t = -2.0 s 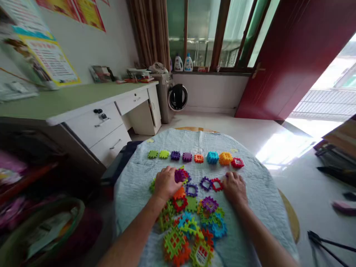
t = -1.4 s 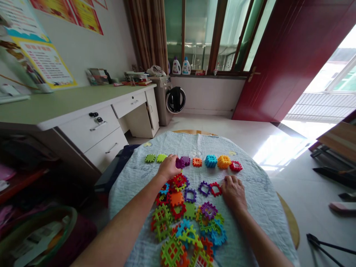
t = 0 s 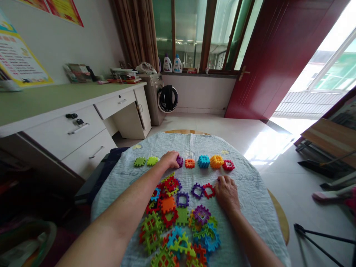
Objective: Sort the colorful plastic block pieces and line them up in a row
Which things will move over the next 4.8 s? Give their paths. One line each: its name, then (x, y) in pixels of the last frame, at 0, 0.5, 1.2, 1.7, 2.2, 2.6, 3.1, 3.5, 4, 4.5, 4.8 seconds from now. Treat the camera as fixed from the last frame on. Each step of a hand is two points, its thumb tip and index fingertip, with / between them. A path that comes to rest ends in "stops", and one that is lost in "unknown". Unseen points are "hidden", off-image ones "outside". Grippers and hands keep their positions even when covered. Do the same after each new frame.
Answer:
blue ring block piece: (155, 194) (155, 194) (155, 194) (153, 194) (174, 197) (179, 195) stops
green block piece with white window: outside outside outside outside outside outside outside outside (204, 265) (196, 246) (191, 235)
purple block piece with round window: (202, 214) (202, 214) (202, 214) (202, 214) (202, 214) (202, 214) (202, 214) (202, 209) (207, 204) (208, 193) (208, 193)
left hand: (177, 167)/(178, 160) (166, 172)/(165, 161) (147, 191)/(152, 189) (152, 198)/(157, 193) (174, 195)/(177, 189) (153, 188)/(153, 184) (150, 191)/(151, 187) outside/(183, 242) (175, 255)/(178, 219) (174, 225)/(176, 209) (153, 209)/(155, 199)
right hand: (218, 182)/(217, 182) (218, 182)/(217, 181) (217, 182)/(218, 181) (217, 182)/(218, 181) (217, 182)/(218, 181) (218, 182)/(217, 181) (215, 200)/(214, 192) (204, 241)/(202, 211) outside/(198, 225) (189, 236)/(188, 224) (191, 216)/(191, 221)

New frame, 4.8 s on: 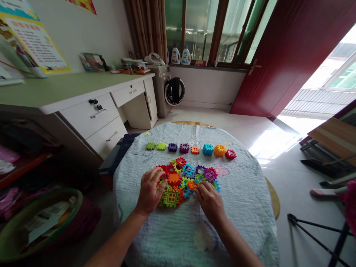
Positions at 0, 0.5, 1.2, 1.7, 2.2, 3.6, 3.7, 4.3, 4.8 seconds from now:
blue square block piece: hidden hidden hidden hidden hidden (195, 189) (195, 189) (198, 203) (212, 190)
green block piece with white window: (195, 202) (190, 189) (175, 178) stops
left hand: (165, 180)/(166, 174) (158, 176)/(160, 175) stops
right hand: (196, 189)/(195, 193) (190, 175)/(192, 185) (190, 185)/(184, 176) (218, 190)/(215, 184) (217, 190)/(214, 189) (202, 196)/(196, 194) (202, 196)/(197, 196) (203, 203)/(200, 191) (211, 197)/(209, 184)

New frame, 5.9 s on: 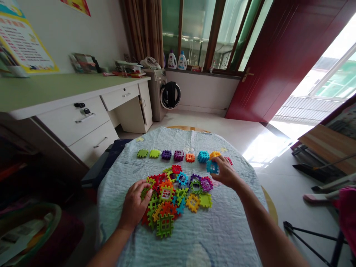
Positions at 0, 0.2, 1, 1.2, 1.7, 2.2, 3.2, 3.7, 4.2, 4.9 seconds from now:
blue square block piece: (212, 167) (209, 154) (205, 155) stops
green block piece with white window: (166, 193) (166, 193) (166, 193) (166, 193) (166, 193) (166, 193) (185, 191) (185, 191) (182, 189) (184, 188)
green lattice block piece: (165, 225) (165, 225) (165, 225) (165, 225) (165, 225) (165, 225) (165, 225) (165, 225) (165, 225) (168, 216)
left hand: (150, 190)/(150, 187) (150, 190)/(150, 187) (150, 190)/(150, 187) (150, 190)/(150, 187) (150, 190)/(150, 187) (148, 189)/(150, 187) (147, 187)/(150, 185) (137, 186)/(140, 179) (138, 188)/(141, 181) (147, 191)/(149, 186)
right hand: (213, 174)/(210, 164) (210, 160)/(207, 151) (208, 160)/(203, 152) (208, 159)/(203, 151) (206, 160)/(204, 148) (172, 194)/(169, 187) (184, 194)/(185, 186) (187, 198)/(183, 184) (186, 196)/(183, 183) (168, 218)/(169, 211)

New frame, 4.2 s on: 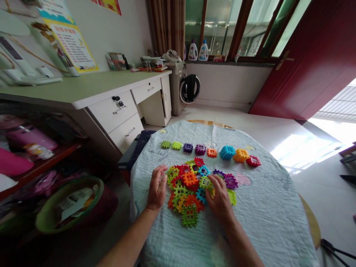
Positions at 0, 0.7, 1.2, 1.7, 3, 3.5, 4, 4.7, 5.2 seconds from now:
green lattice block piece: (189, 215) (192, 205) (197, 199) (201, 196) (210, 193) (194, 184) (186, 201) (185, 202) (164, 143)
left hand: (165, 175)/(167, 169) (171, 178)/(173, 174) (172, 178)/(173, 174) (173, 178)/(174, 174) (210, 205)/(211, 189) (196, 191)/(195, 175) (186, 207)/(188, 189) (182, 212)/(187, 195) (164, 149)/(164, 141)
right hand: (209, 189)/(206, 176) (192, 207)/(193, 201) (191, 206)/(196, 193) (197, 200)/(199, 189) (247, 180)/(246, 176) stops

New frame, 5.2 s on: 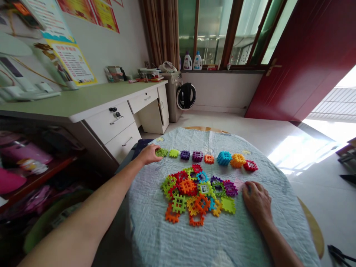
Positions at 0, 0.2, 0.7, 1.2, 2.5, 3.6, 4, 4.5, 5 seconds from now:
left hand: (161, 157)/(160, 150) (161, 155)/(163, 148) (160, 155)/(165, 149) (159, 155)/(166, 150) (164, 162)/(169, 155) (172, 197)/(179, 186) (170, 179)/(170, 174) (172, 185)/(169, 179) (178, 186)/(175, 184)

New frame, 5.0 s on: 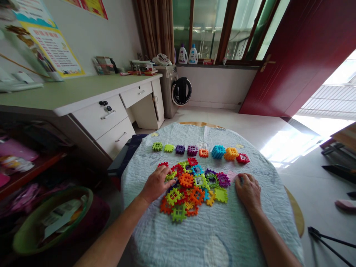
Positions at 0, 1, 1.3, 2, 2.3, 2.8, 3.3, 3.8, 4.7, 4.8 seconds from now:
lime ring block piece: (174, 196) (174, 196) (173, 192) (174, 193) (157, 176) (154, 175) (169, 146) stops
left hand: (173, 179)/(170, 177) (174, 181)/(175, 172) (174, 192)/(169, 185) (176, 199)/(170, 192) (158, 181)/(156, 175) (154, 180)/(154, 172) (167, 151)/(169, 144) (167, 153)/(171, 145) (166, 153)/(170, 147) (167, 153)/(172, 144)

